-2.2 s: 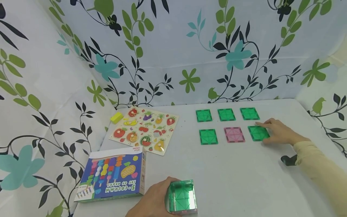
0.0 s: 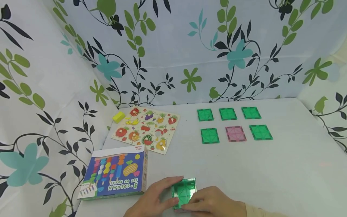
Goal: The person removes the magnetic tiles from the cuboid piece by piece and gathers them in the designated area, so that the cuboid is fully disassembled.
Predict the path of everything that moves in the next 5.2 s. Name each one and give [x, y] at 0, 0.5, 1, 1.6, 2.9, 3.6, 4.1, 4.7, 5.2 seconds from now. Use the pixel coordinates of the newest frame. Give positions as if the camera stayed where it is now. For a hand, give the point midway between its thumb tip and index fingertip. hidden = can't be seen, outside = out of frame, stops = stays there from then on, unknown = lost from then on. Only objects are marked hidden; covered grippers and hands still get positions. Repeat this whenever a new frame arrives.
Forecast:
pink square magnetic tile: [181, 210] [183, 214] [188, 215] [215, 166] [215, 161] stops
right hand: [182, 210] outside [186, 216] [214, 162] [209, 161] [209, 161] [200, 166] [185, 182] [187, 178]

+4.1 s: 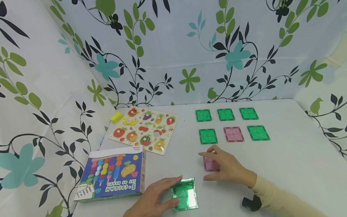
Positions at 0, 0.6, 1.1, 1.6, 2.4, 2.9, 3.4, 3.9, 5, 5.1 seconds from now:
green square magnetic tile: [183, 182] [184, 183] [185, 180] [189, 174] [224, 155] [241, 160] [242, 158] stops
right hand: [198, 166] [184, 183] [185, 178] [189, 172] [224, 150] [238, 151] [238, 151] [235, 157] [232, 157] [225, 159]

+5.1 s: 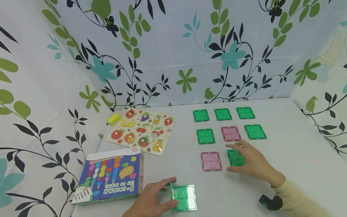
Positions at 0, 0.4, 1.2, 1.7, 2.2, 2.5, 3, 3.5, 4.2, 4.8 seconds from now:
green square magnetic tile: [185, 198] [185, 198] [185, 198] [189, 195] [214, 171] [246, 156] [269, 155] stops
left hand: [175, 188] [177, 193] stops
right hand: [223, 159] [191, 192] [184, 200] [187, 197] [214, 172] [243, 157] [266, 155] [265, 157] [256, 155] [202, 184]

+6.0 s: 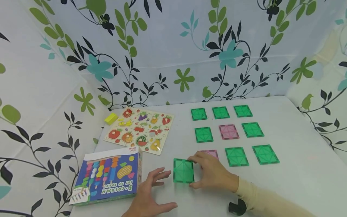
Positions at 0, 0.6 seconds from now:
green square magnetic tile: [183, 171] [180, 164]
left hand: [169, 184] [174, 194]
right hand: [185, 173] [181, 164]

